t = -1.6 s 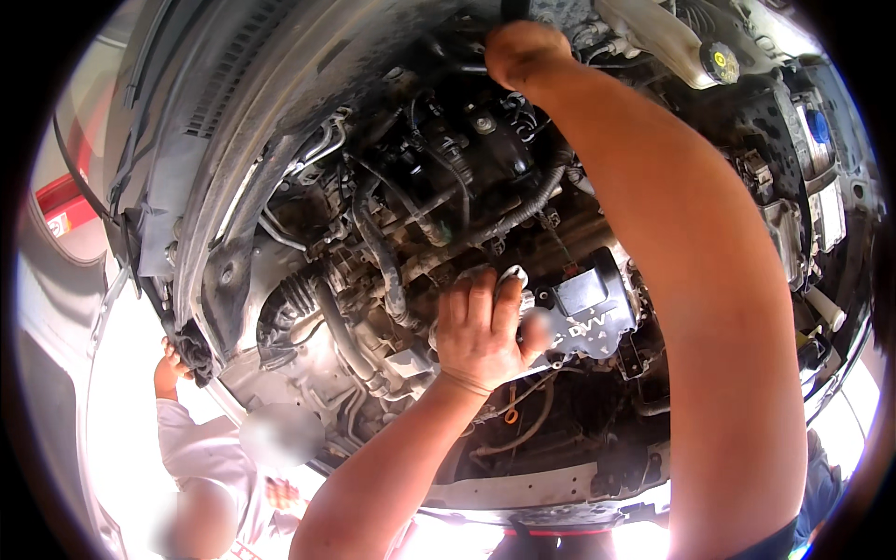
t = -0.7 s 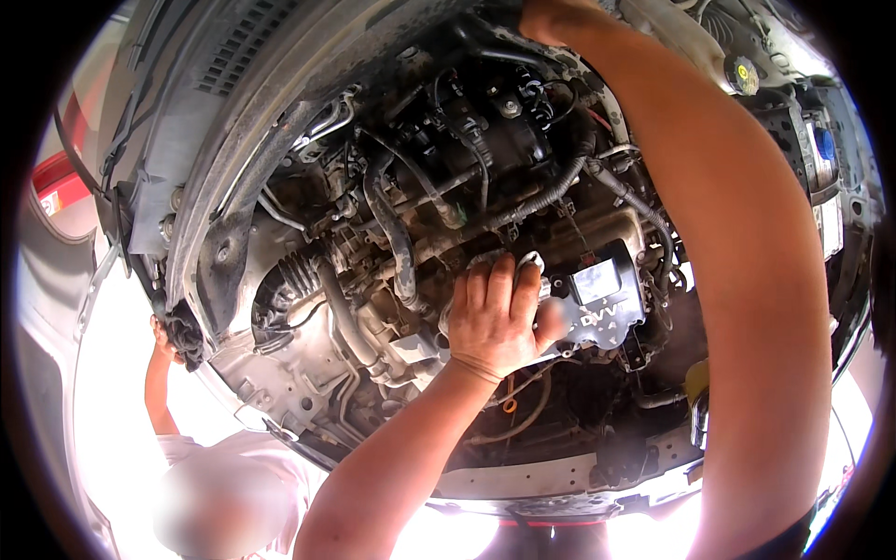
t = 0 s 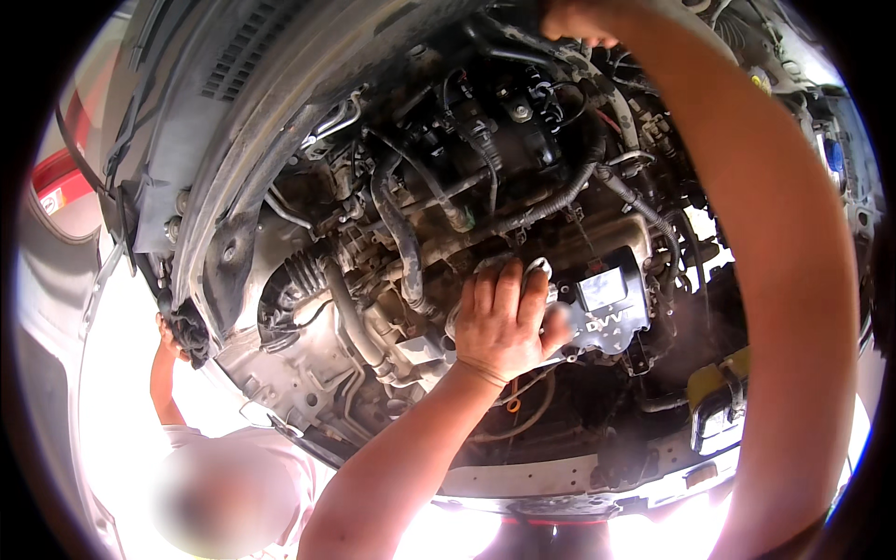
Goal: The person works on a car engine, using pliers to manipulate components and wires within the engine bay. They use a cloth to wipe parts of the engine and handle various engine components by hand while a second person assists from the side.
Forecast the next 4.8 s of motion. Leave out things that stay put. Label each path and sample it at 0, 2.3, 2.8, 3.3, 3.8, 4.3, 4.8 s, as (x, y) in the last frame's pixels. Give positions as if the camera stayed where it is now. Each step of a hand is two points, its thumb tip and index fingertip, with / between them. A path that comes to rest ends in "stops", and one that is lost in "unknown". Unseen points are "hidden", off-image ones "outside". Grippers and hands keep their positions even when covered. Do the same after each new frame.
right hand: (557, 38)/(554, 39) (530, 51)/(537, 47) (544, 69)/(541, 65) (524, 59)/(524, 60) (550, 67)/(536, 63) (559, 81)/(536, 63) (541, 59)/(535, 41)

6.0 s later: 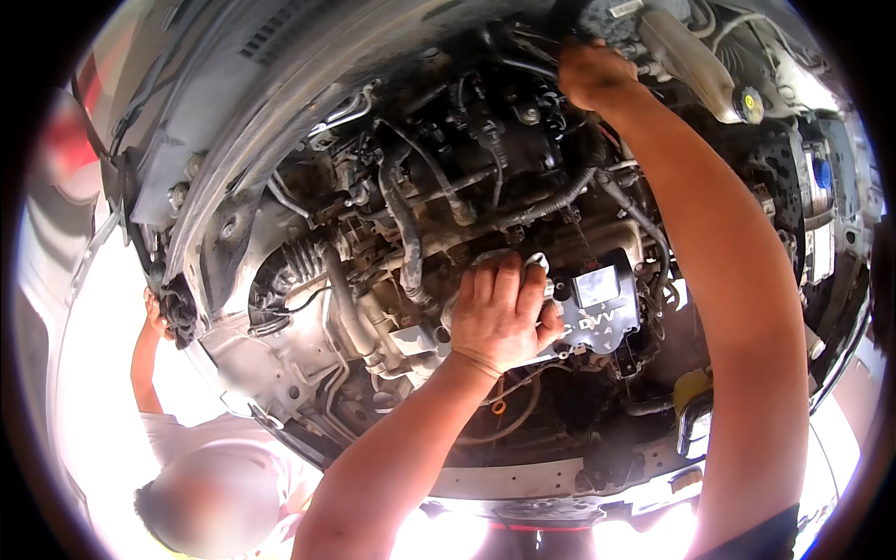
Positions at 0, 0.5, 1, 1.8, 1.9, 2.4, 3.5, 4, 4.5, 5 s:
long metal pliers: (536, 45) (640, 184) (762, 457) hidden hidden hidden hidden hidden hidden hidden
white cloth rag: (532, 262) (534, 260) (524, 252) (539, 267) (545, 263) (537, 260) (541, 264) (452, 301) (453, 297) (488, 267)
wiring harness connector: hidden hidden hidden hidden hidden hidden hidden (532, 68) (598, 8) hidden
left hand: (549, 303)/(539, 263) (543, 299)/(534, 262) (532, 270)/(521, 244) (539, 289)/(530, 265) (550, 291)/(541, 264) (547, 289)/(536, 260) (546, 287)/(535, 261) (545, 285)/(533, 262) (542, 281)/(532, 260) (529, 266)/(517, 255)
right hand: (582, 65)/(580, 51) (653, 258)/(647, 234) (725, 483)/(747, 470) (562, 57)/(561, 44) (523, 37)/(525, 33) (497, 42)/(508, 33) (518, 29)/(537, 12) (543, 97)/(545, 58) (587, 31)/(604, 11) (862, 389)/(822, 456)

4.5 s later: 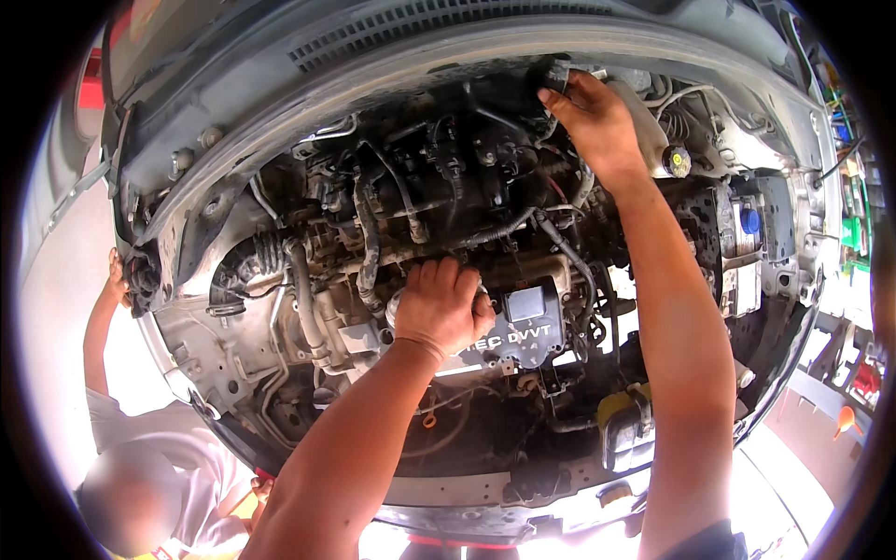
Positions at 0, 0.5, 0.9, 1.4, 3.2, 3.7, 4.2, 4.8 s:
white cloth rag: (396, 305) (430, 283) (456, 266) (458, 266) hidden hidden hidden (395, 304)
left hand: (476, 299)/(468, 280) (465, 286)/(456, 275) (454, 272)/(450, 253) (454, 270)/(450, 251) unknown
right hand: (543, 94)/(563, 78) (768, 355)/(731, 401) (761, 528)/outside outside (589, 480)/(582, 465) (559, 483)/(559, 473) (558, 494)/(555, 491) (534, 507)/(535, 507)

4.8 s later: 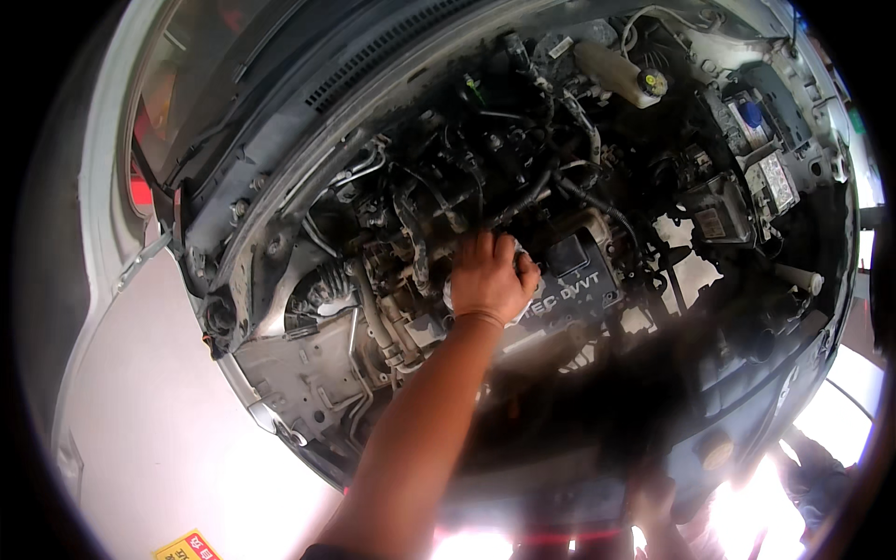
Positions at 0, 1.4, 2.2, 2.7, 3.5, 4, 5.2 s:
white cloth rag: (451, 291) (453, 298) (451, 294) (449, 295) (494, 251) hidden (456, 287)
left hand: (519, 258)/(508, 247) (527, 275)/(514, 254) (528, 276)/(515, 252) (525, 276)/(513, 252) (498, 256)/(491, 238) (510, 252)/(494, 232) (524, 248)/(511, 244)
right hand: (629, 481)/(632, 483) (495, 106)/(496, 91) (468, 89)/(483, 95) (468, 89)/(486, 89) (576, 441)/(581, 419) (565, 475)/(571, 468) (591, 452)/(588, 449)

